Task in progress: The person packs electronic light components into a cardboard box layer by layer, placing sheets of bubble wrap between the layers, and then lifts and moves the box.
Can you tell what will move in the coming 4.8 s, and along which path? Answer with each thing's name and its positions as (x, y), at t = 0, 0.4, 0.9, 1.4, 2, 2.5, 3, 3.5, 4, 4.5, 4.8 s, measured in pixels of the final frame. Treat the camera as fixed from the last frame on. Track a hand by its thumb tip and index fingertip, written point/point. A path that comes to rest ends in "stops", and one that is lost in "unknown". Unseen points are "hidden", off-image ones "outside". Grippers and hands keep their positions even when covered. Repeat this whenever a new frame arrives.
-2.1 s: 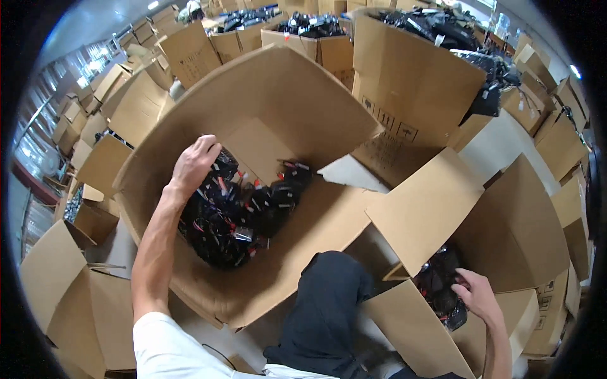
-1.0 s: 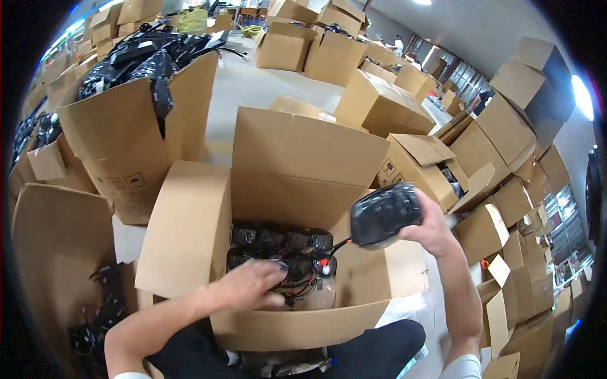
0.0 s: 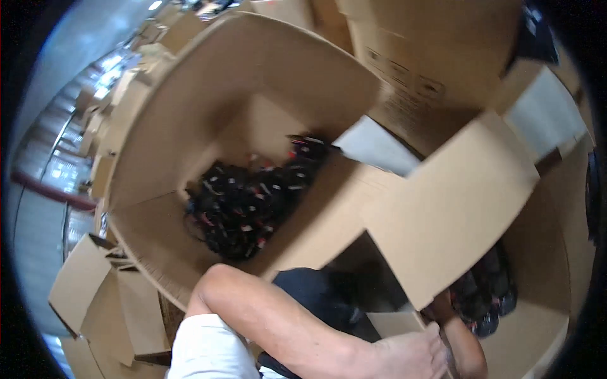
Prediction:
black plastic-wrapped light with wires: (266, 182) (261, 184) (215, 153) hidden (525, 320) (436, 305) (444, 309) hidden hidden hidden hidden
black plastic-wrapped light with wires: hidden hidden hidden hidden hidden hidden hidden hidden (224, 195) (258, 176) (212, 147)
left hand: outside/(427, 361) (267, 188)/(257, 184) (192, 154)/(193, 144) unknown
right hand: (424, 295)/(430, 277) (475, 304)/(476, 300) (462, 306)/(463, 291) unknown

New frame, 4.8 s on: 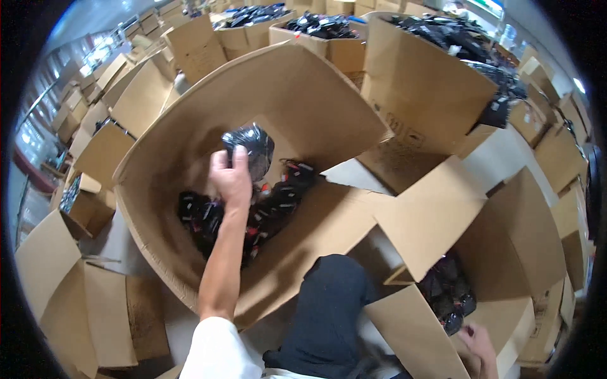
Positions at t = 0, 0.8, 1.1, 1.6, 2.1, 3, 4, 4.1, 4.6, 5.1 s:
black plastic-wrapped light with wires: hidden (421, 307) (421, 307) (421, 307) hidden hidden (409, 305) (409, 306) (456, 330) hidden
black plastic-wrapped light with wires: (249, 152) (587, 202) (491, 300) (424, 330) hidden hidden (423, 325) (423, 325) (423, 325) hidden
black plastic-wrapped light with wires: (192, 206) hidden hidden hidden (194, 210) (515, 193) (421, 342) (421, 344) (473, 355) hidden
left hand: (240, 147)/(235, 156) (531, 248)/(527, 234) (443, 279)/(446, 278) (403, 190)/(408, 180) (201, 196)/(181, 194) (465, 105)/(458, 106) (399, 318)/(406, 314) (399, 318)/(408, 313) (436, 357)/(440, 345) (427, 352)/(438, 346)

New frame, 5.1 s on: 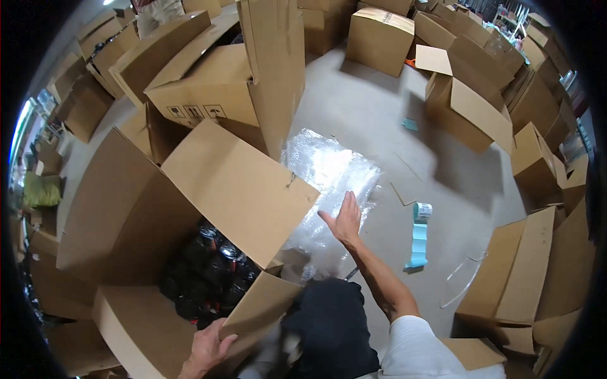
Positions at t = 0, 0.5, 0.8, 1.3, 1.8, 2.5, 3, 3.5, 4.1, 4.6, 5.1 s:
clear bubble wrap sheet: (327, 194) (352, 201) (421, 334) (150, 365) (160, 297) (218, 279) (215, 268) (176, 326) stops
black plastic-wrapped light with wires: outside outside outside outside outside outside outside outside outside outside (33, 274)
left hand: (237, 336)/(230, 319) (229, 317)/(224, 299) unknown
right hand: (330, 207)/(349, 201) (385, 130)/(379, 137) (260, 337)/(232, 284) (107, 228)/(103, 189) (153, 237)/(158, 218) (237, 263)/(215, 249) (252, 240)/(228, 223) (225, 341)/(219, 331) (239, 334)/(224, 326) outside/(153, 364) unknown

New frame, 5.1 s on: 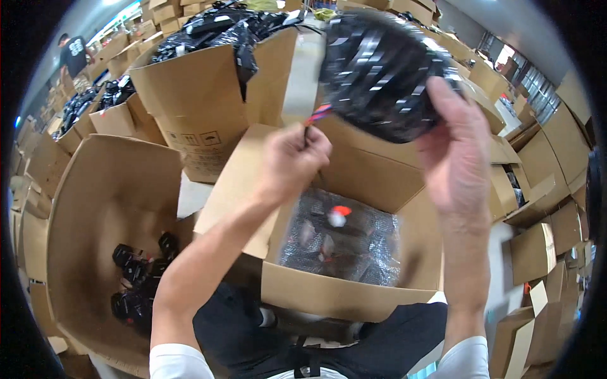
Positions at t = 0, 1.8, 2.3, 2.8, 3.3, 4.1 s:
black plastic-wrapped light with wires: (384, 78) hidden (309, 205) stops
black plastic-wrapped light with wires: (168, 244) (179, 239) (116, 191) (250, 63) (405, 175) (330, 204)
black plastic-wrapped light with wires: hidden hidden hidden (209, 258) (144, 259) (181, 206)
left hand: (327, 155)/(320, 143) (182, 252)/(183, 249) (127, 223)/(138, 223) (188, 235)/(196, 241) (101, 226)/(117, 225) (86, 166)/(129, 154)
right hand: (445, 85)/(422, 66) (354, 197)/(353, 195) (132, 204)/(134, 191) (332, 79)/(317, 64) (422, 188)/(426, 174) (326, 211)/(333, 203)

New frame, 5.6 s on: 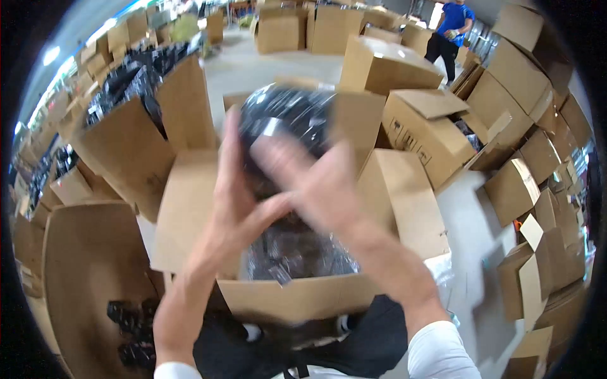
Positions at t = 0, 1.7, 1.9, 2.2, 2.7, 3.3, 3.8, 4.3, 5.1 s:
black plastic-wrapped light with wires: (287, 125) (316, 216) stops
black plastic-wrapped light with wires: hidden (119, 313) (107, 330) (120, 300) (72, 220) (286, 94) (348, 212) (346, 216) (341, 211)
black plastic-wrapped light with wires: (133, 354) (133, 354) hidden hidden hidden hidden hidden hidden (137, 371)
left hand: (295, 199)/(231, 111) (130, 315)/(123, 320) (112, 308)/(103, 306) (115, 310)/(112, 311) (64, 246)/(68, 216) (319, 197)/(323, 195) (304, 237)/(304, 232) (139, 234)/(134, 222) (143, 358)/(140, 364)
right hand: (269, 141)/(273, 126) (382, 233)/(384, 226) (366, 249)/(374, 245) (363, 243)/(369, 233) (156, 245)/(152, 216) (312, 109)/(310, 97) (350, 204)/(358, 206) (355, 213)/(363, 196) (342, 210)/(341, 201)

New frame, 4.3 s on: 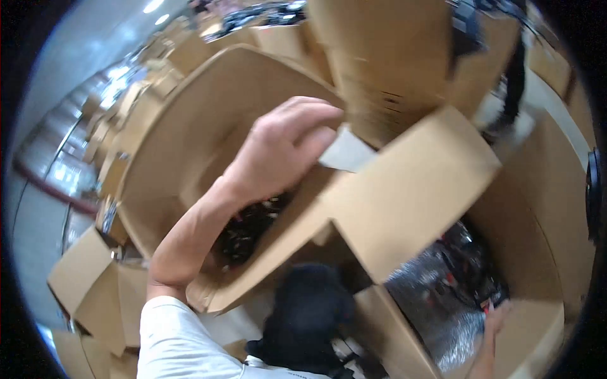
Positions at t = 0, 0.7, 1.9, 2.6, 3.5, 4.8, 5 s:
black plastic-wrapped light with wires: hidden (201, 217) (456, 265) hidden hidden (426, 244) hidden
black plastic-wrapped light with wires: (222, 187) (222, 187) hidden (256, 199) (128, 203) (439, 278) (443, 284)
left hand: (328, 145)/(334, 123) (217, 212)/(210, 213) (415, 203)/(437, 175) (269, 211)/(270, 198) (155, 192)/(165, 193) (310, 223)/(325, 195) (251, 191)/(253, 190)
right hand: (500, 306)/(518, 301) (502, 303)/(510, 292) (473, 258)/(469, 261) (453, 282)/(453, 277) (243, 154)/(208, 185) (455, 269)/(455, 267) (458, 278)/(463, 277)

